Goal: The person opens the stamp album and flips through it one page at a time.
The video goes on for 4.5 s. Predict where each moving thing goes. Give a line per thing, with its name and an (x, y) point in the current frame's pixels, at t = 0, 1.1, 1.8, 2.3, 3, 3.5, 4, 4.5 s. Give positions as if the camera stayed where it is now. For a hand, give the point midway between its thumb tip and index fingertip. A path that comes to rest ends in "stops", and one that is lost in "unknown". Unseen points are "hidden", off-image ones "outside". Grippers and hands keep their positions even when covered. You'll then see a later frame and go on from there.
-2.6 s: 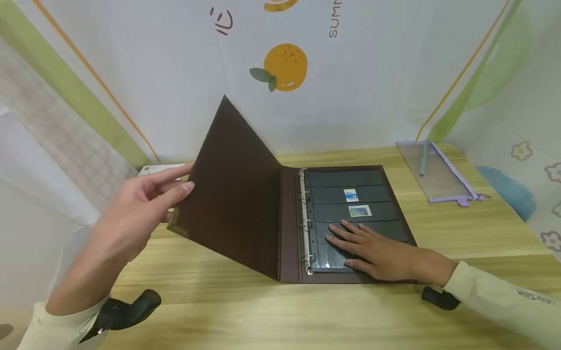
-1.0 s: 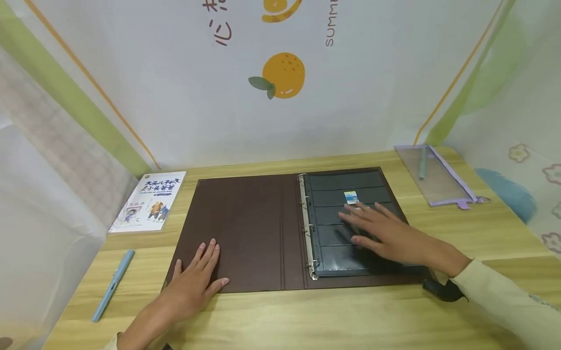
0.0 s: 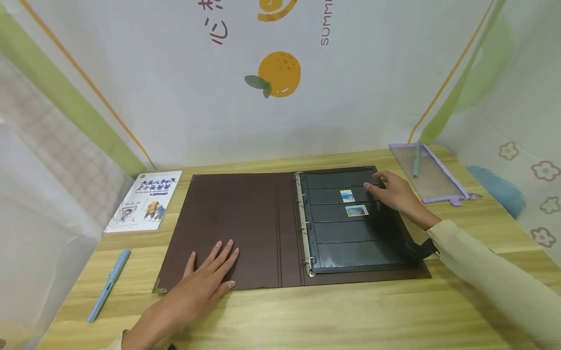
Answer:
black page with two blue-green landscape stamps: (353, 219) (353, 216) (354, 213) (356, 213) (331, 193) (307, 184) (298, 204) (268, 200)
left hand: (237, 268) (237, 269) (238, 272) (237, 273) (300, 211) (314, 180) (294, 182) (241, 190)
right hand: (370, 181) (376, 176) (385, 168) (402, 188) (341, 150) (317, 157) (325, 238) (326, 242)

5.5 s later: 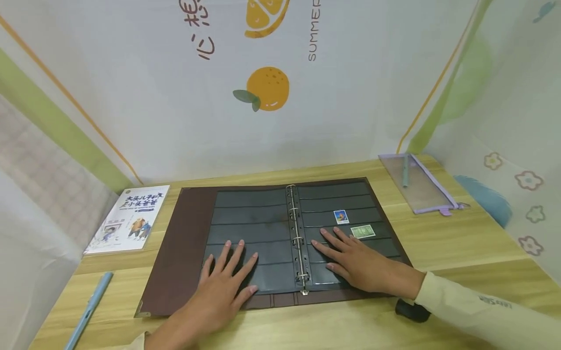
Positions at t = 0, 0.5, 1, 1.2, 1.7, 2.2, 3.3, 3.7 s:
black page with blue and green stamps: (346, 231) (346, 231) (346, 231) (346, 230) (346, 228) (347, 228) (328, 206) hidden
right hand: (320, 255) (324, 249) (367, 207) (368, 201) (368, 186) (381, 191) (340, 154) unknown

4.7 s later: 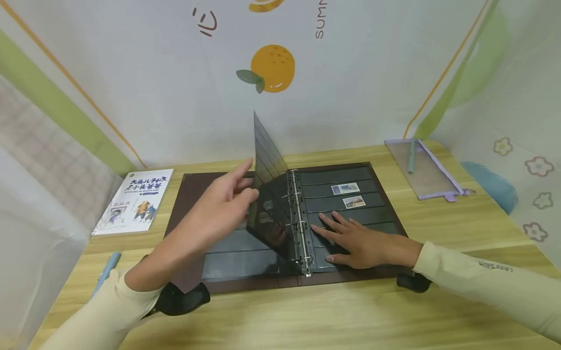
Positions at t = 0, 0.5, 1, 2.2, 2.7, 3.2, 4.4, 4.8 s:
black page with blue and green stamps: (272, 194) (249, 219) (256, 226) stops
black page with two wide pale stamps: (351, 216) (351, 216) (351, 216) (349, 215) (349, 210) (350, 209) (347, 189) (335, 188)
left hand: (253, 172) (208, 216) (226, 241) unknown

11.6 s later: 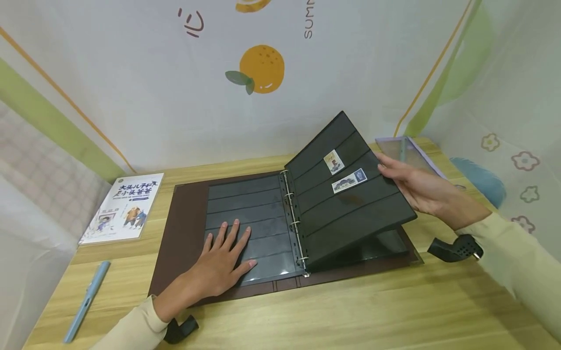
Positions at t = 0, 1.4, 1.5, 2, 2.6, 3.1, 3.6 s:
black page with orange portrait and blue-white stamps: hidden (283, 192) (282, 192) (267, 198) (243, 220) (249, 231) (249, 231)

